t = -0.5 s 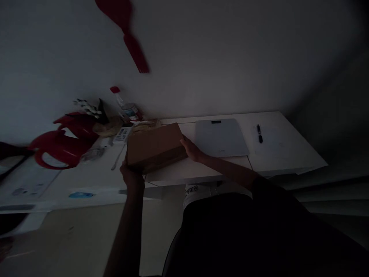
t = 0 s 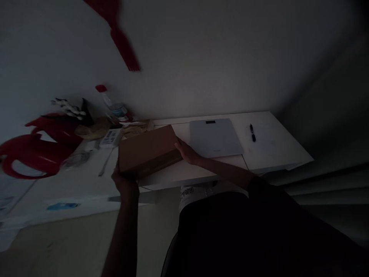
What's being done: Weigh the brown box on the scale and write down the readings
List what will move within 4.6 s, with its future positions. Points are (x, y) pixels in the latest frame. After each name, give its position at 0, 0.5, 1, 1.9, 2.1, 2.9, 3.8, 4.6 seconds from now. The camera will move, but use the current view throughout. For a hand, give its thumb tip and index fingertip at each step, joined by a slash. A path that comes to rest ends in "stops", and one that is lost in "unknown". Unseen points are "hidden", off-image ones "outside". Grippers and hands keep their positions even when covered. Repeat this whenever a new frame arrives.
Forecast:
brown cardboard box: (149, 152) (154, 150) (187, 136) stops
black pen: (253, 133) (253, 133) (252, 134) (267, 119) (264, 121) (264, 120) (265, 121) (252, 133)
left hand: (117, 167)/(126, 157) (171, 162)/(172, 155) (256, 166)/(263, 165) (259, 165)/(261, 165) stops
right hand: (172, 142)/(167, 135) (216, 151)/(212, 155) (255, 132)/(250, 129) (250, 119)/(254, 124) (249, 120)/(253, 125) (249, 121)/(253, 126) (250, 120)/(253, 125) (251, 128)/(244, 127)

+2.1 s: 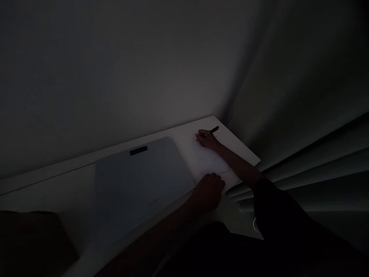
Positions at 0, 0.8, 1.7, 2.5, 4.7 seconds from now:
brown cardboard box: (32, 246) (32, 246) (32, 246) (32, 246) (5, 250)
black pen: (210, 132) (209, 132) (210, 134) (202, 149) (190, 166)
right hand: (194, 134)/(200, 139) (194, 135)/(201, 139) (195, 134)/(201, 138) (200, 141)/(192, 141) (114, 211)/(116, 177)

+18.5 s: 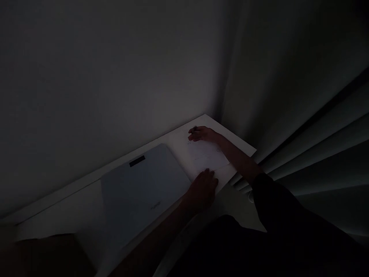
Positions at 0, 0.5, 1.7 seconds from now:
black pen: (194, 130) (205, 133) (202, 133)
right hand: (191, 133)/(191, 133) (189, 137)/(195, 139) (191, 138)/(196, 141)

